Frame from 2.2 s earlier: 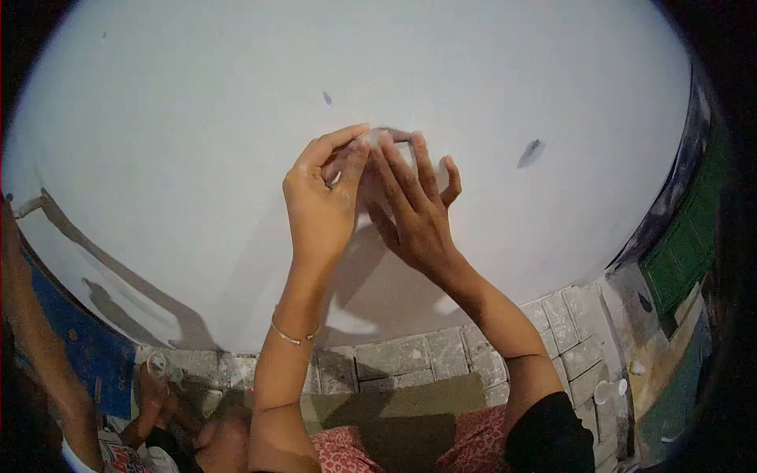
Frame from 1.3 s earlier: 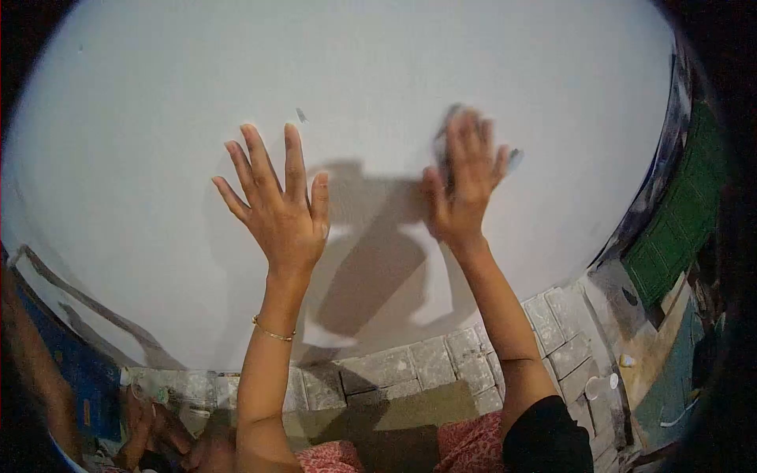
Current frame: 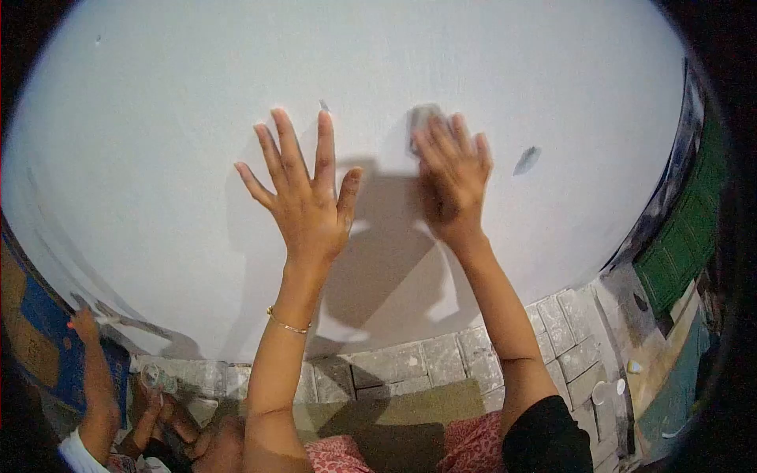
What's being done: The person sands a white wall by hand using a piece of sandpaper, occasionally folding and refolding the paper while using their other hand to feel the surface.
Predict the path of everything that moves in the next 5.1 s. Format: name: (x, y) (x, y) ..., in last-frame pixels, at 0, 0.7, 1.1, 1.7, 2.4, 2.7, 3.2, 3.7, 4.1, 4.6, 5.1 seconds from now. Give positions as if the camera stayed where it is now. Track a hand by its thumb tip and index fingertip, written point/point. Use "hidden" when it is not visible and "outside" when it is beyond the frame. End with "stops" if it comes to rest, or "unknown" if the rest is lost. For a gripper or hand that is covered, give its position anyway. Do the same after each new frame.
folded brown sandpaper: (426, 130) (382, 97) (381, 136) (487, 109) (503, 117) (519, 115) (493, 118) (446, 115) (399, 134) (301, 133) (405, 138)
right hand: (430, 164)/(428, 128) (375, 151)/(352, 118) (412, 167)/(391, 139) (467, 152)/(464, 119) (469, 159)/(477, 123) (483, 155)/(494, 120) (468, 167)/(480, 127) (446, 161)/(443, 123) (404, 187)/(387, 151) (447, 175)/(433, 161) (528, 166)/(526, 146)

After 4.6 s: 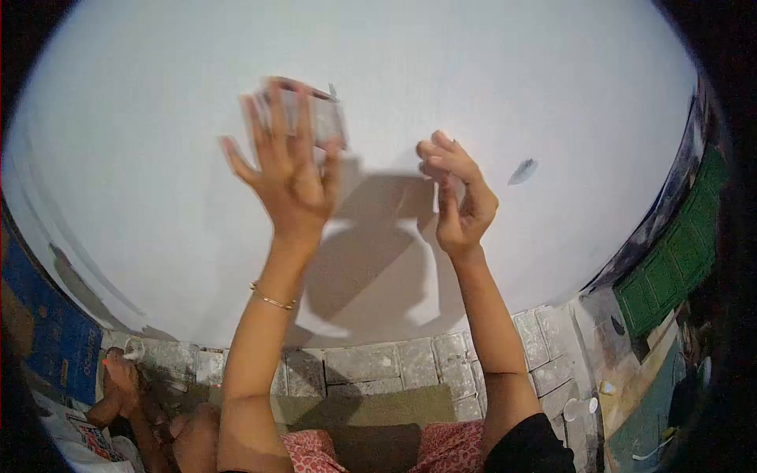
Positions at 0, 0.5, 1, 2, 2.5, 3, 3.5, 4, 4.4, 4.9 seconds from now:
folded brown sandpaper: (305, 115) (407, 134) (389, 118) (430, 129) (460, 155) (442, 173) (447, 145) (511, 136) (459, 129) (545, 129)
left hand: (342, 140)/(314, 90) (427, 168)/(421, 119) (422, 156)/(403, 104) (445, 186)/(431, 121) (455, 232)/(438, 176) (421, 169)/(417, 168) (387, 154)/(358, 100) (402, 179)/(367, 101) (398, 193)/(368, 104) (396, 205)/(370, 109)
right hand: (444, 175)/(432, 159) (524, 176)/(525, 157) (530, 177)/(533, 159) (451, 178)/(459, 144) (465, 179)/(474, 166) (455, 175)/(450, 155) (454, 169)/(446, 143) (476, 167)/(484, 135) (454, 161)/(459, 125) (512, 156)/(534, 126)

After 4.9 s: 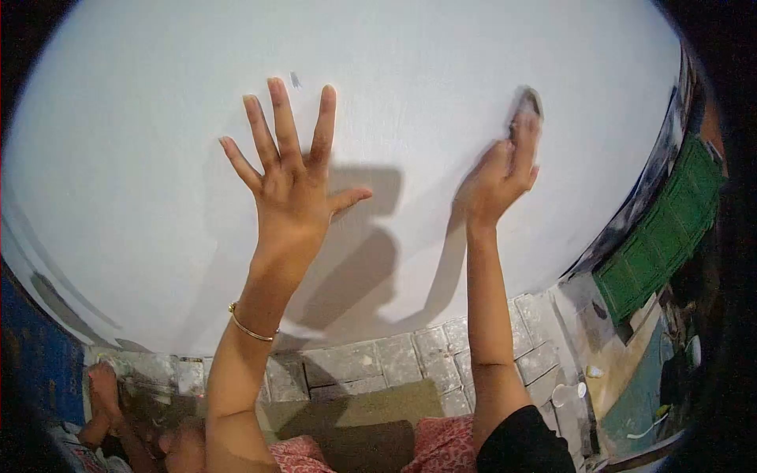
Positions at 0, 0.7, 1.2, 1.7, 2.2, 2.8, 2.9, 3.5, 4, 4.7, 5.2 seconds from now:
folded brown sandpaper: (525, 116) (438, 113) (457, 89) (464, 112) (444, 159) (435, 144) (499, 104) (494, 102) (346, 137) (266, 97) (364, 132)
left hand: (366, 200)/(335, 97) (366, 197)/(336, 93) (358, 184)/(303, 86) (355, 188)/(298, 90) (360, 188)/(300, 87) (412, 212)/(400, 119) (408, 212)/(394, 120) (385, 194)/(341, 101) (373, 184)/(369, 124) (326, 117)/(287, 68) (356, 140)/(350, 117)
right hand: (490, 145)/(513, 114) (435, 159)/(442, 119) (402, 142)/(423, 97) (436, 162)/(448, 122) (454, 192)/(469, 154) (440, 180)/(448, 140) (447, 157)/(468, 118) (444, 147)/(464, 108) (361, 194)/(350, 169) (473, 168)/(452, 153) (432, 171)/(434, 133)

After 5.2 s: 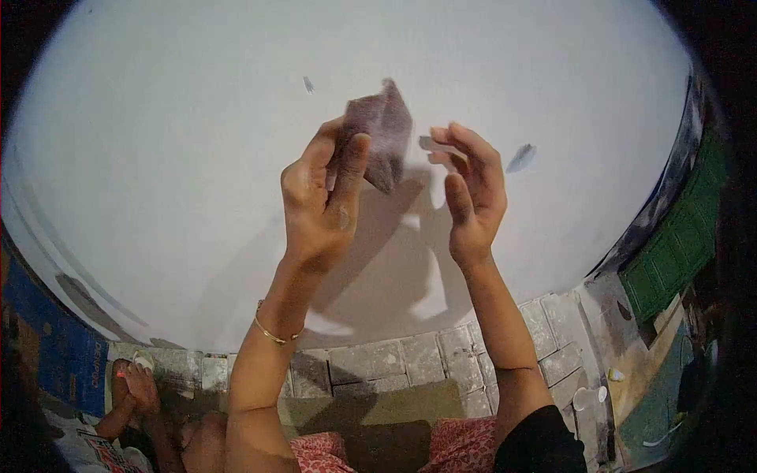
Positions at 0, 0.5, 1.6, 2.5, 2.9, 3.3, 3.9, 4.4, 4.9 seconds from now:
folded brown sandpaper: (378, 135) (510, 127) (467, 122) (490, 102) (449, 131) (469, 129) (482, 119) stops
left hand: (370, 143)/(365, 120) (359, 140)/(348, 121) (401, 177)/(381, 110) (376, 180)/(287, 93) (376, 188)/(292, 97) unknown
right hand: (450, 172)/(451, 133) (494, 141)/(501, 123) (426, 153)/(458, 106) (438, 138)/(457, 91) (430, 164)/(438, 117) (433, 165)/(451, 120) (429, 161)/(470, 113) unknown

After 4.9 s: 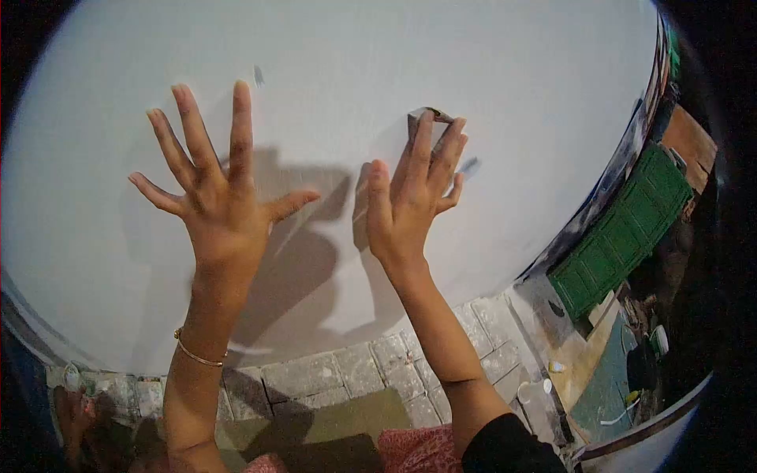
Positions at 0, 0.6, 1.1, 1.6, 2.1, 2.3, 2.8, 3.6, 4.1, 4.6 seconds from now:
folded brown sandpaper: (431, 130) (420, 144) (431, 128) (436, 127) (422, 142) (420, 148) (438, 123) (423, 143) (424, 146) (428, 140)

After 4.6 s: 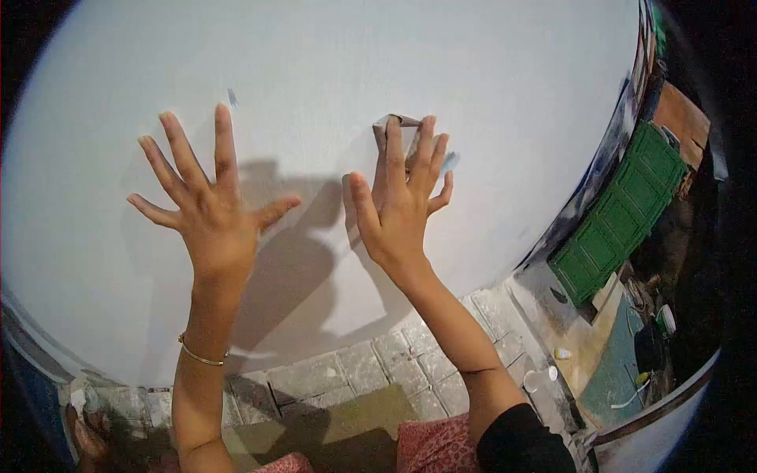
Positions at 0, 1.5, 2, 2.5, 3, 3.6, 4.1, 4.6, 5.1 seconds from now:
folded brown sandpaper: (399, 140) (452, 153) (391, 208) (368, 217) (368, 221) (365, 200) (359, 207) (345, 236) (344, 230)
left hand: (304, 205)/(230, 112) (306, 205)/(237, 112) (363, 208)/(352, 143) (337, 195)/(334, 198) (343, 215)/(337, 203) (332, 194)/(322, 192) (337, 207)/(329, 196) (340, 224)/(332, 189) (332, 226)/(324, 170)
right hand: (346, 176)/(393, 123) (450, 151)/(472, 128) (418, 164)/(357, 177) (374, 200)/(338, 195) (377, 203)/(340, 202) (365, 197)/(348, 188) (361, 211)/(353, 190) (358, 216)/(364, 205) (368, 212)/(376, 197)

